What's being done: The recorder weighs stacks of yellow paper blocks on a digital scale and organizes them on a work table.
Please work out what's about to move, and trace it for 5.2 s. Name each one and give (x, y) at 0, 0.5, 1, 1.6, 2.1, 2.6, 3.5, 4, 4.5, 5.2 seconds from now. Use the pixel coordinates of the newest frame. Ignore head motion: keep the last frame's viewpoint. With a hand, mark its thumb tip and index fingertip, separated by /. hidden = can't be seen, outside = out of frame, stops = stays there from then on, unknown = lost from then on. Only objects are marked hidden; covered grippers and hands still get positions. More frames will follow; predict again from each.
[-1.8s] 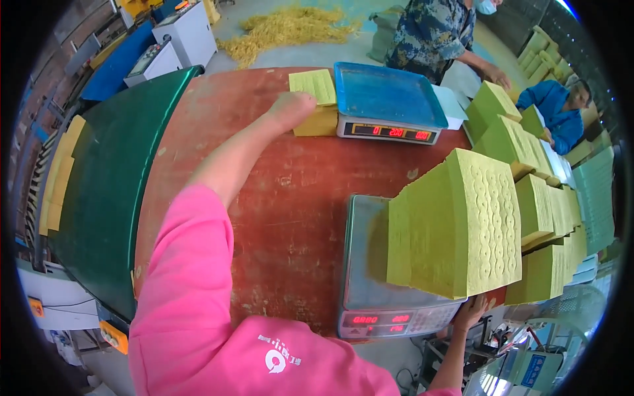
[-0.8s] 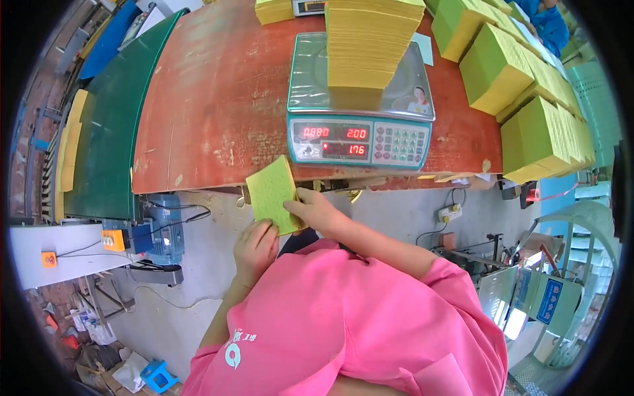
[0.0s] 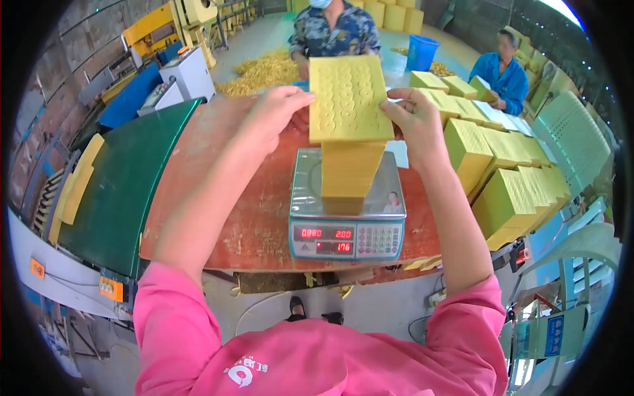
few yellow paper sheets: hidden hidden hidden hidden hidden hidden (366, 99) (296, 113) (252, 250) (248, 114)
left hand: (308, 95)/(309, 107) (329, 98)/(325, 108) (329, 102)/(324, 112) (225, 227)/(215, 217) (219, 244)/(211, 234) (218, 231)/(213, 229) (340, 123)/(341, 119) (242, 139)/(246, 138) (243, 279)/(233, 274) (229, 134)/(231, 134)
right hand: (382, 107)/(385, 100) (382, 107)/(385, 105) (383, 113)/(386, 110) (440, 213)/(443, 210) (434, 229)/(437, 220) (433, 228)/(436, 220) (435, 231)/(437, 223) (435, 232)/(437, 224) (438, 231)/(440, 223) (441, 237)/(442, 228)

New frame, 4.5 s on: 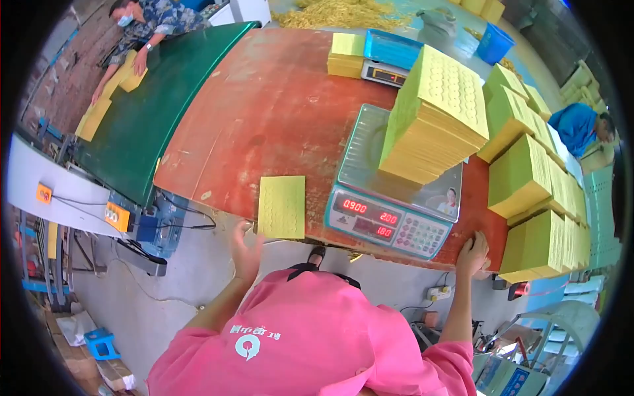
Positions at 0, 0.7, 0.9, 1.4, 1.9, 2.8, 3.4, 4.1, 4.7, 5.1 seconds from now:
tall stack of yellow paper: (434, 119) (434, 119) (434, 119) (434, 119) (434, 119) (434, 119) (434, 119) (434, 119) (418, 129) (410, 131)
few yellow paper sheets: (281, 207) (315, 48) (345, 31) (356, 43) (356, 43) hidden hidden hidden hidden hidden
left hand: (262, 233)/(252, 225) (282, 65)/(285, 66) (325, 39)/(326, 40) (319, 50)/(312, 52) (338, 53)/(337, 64) (413, 71)/(402, 75) (267, 100)/(267, 107) (379, 30)/(373, 51) (411, 89)/(408, 102) (402, 87)/(400, 98)
right hand: (472, 241)/(477, 233) (472, 248)/(477, 239) (471, 254)/(476, 244) (472, 246)/(477, 238) (468, 240)/(474, 232) (464, 239)/(471, 230) (466, 238)/(472, 230) (484, 172)/(480, 163) (447, 200)/(443, 191) (408, 211)/(392, 205)

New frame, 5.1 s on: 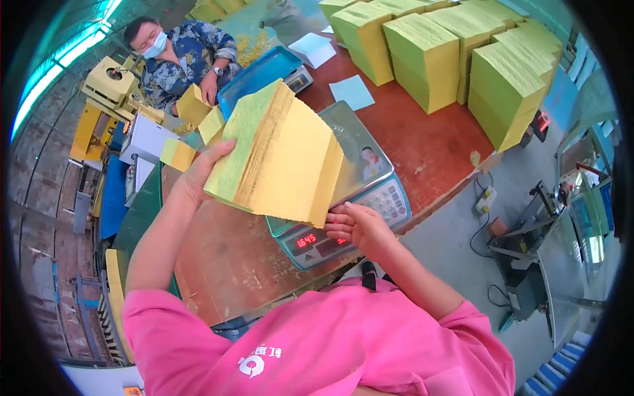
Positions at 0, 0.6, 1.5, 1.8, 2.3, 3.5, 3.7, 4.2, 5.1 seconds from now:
tall stack of yellow paper: (277, 153) (422, 144) (441, 143) (446, 143) (445, 128) (445, 143) (450, 141) (441, 135) (437, 134)
left hand: (230, 141)/(250, 140) (357, 137)/(371, 141) (399, 133)/(403, 133) (417, 141)/(410, 135) (397, 152)/(397, 118) (409, 149)/(406, 118) (412, 145)/(408, 116) (399, 132)/(403, 142) (399, 134)/(391, 132)
right hand: (347, 203)/(334, 210) (488, 184)/(473, 172) (491, 146)/(486, 148) (486, 148)/(483, 141) (480, 179)/(487, 148) (497, 170)/(488, 164) (501, 171)/(495, 164) (493, 146)/(485, 153) (495, 144)/(485, 149)

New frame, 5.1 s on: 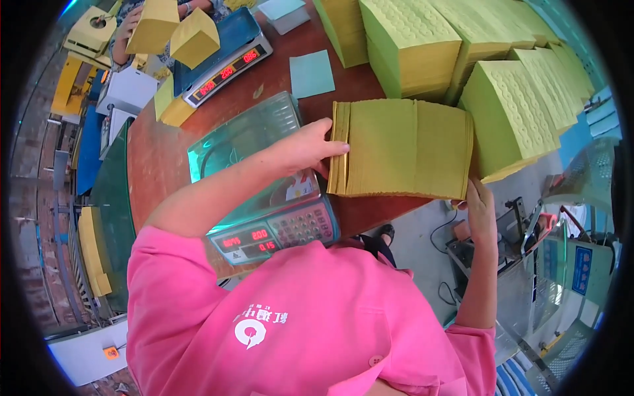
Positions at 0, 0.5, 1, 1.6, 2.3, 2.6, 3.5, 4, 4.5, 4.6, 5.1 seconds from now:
tall stack of yellow paper: (400, 148) (400, 147) (407, 148) (417, 148) (412, 149) (414, 150) (407, 149) (405, 151) (158, 251) (165, 249) (174, 242)
left hand: (347, 146)/(344, 135) (343, 149)/(345, 137) (345, 141)/(348, 130) (297, 93)/(300, 68) (334, 121)/(346, 121) (324, 126)/(331, 120) (354, 125)/(362, 135) (318, 165)/(319, 170) (140, 263)/(150, 253) (147, 260)/(157, 251) (143, 256)/(164, 255)
right hand: (469, 180)/(457, 178) (467, 177)/(471, 160) (356, 175)/(359, 164) (361, 172)/(359, 159) (363, 166)/(360, 125) (362, 168)/(359, 131) (475, 178)/(466, 169) (490, 190)/(493, 166) (168, 236)/(169, 216) (174, 234)/(178, 219) (187, 206)/(196, 208)

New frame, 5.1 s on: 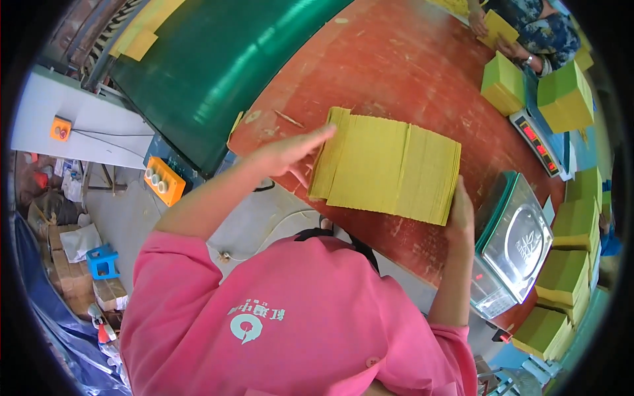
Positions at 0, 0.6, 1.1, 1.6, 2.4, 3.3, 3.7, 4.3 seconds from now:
tall stack of yellow paper: (386, 166) (394, 158) (399, 161) (398, 158) (397, 160) (534, 273) (531, 297) (537, 303)
left hand: (335, 125)/(333, 145) (338, 191)/(344, 137) (305, 144)/(324, 119) (324, 111)/(353, 117) (327, 156)/(335, 146) (573, 267)/(588, 229) (548, 297)/(553, 284) (547, 307)/(552, 293)
right hand: (455, 177)/(437, 173) (441, 193)/(443, 178) (455, 196)/(451, 179) (458, 196)/(449, 180) (445, 190)/(443, 176) (527, 305)/(525, 285) (521, 310)/(515, 301) (522, 325)/(521, 311)

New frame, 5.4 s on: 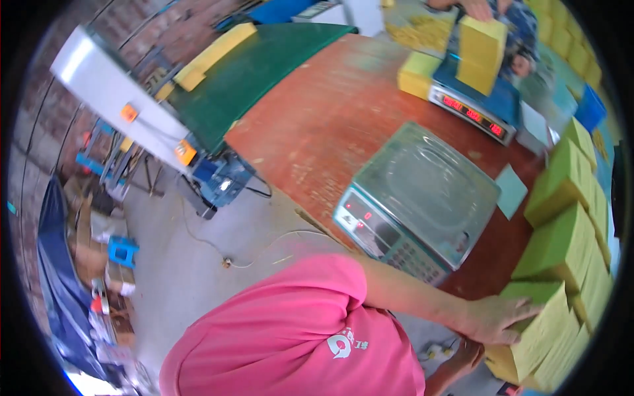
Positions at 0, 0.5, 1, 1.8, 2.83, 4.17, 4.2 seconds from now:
tall stack of yellow paper: (530, 329) (518, 332) stops
left hand: (511, 335)/(536, 300) (374, 289)/(381, 283) (190, 161)/(184, 154) (190, 167)/(187, 157) (192, 170)/(190, 157) (188, 156)/(191, 148) (196, 155)/(198, 147)
right hand: (480, 341)/(481, 334) (436, 326)/(434, 321) (350, 272)/(350, 270) (254, 213)/(253, 213) (230, 217)/(230, 218) (84, 312)/(80, 298) (81, 306)/(78, 293)

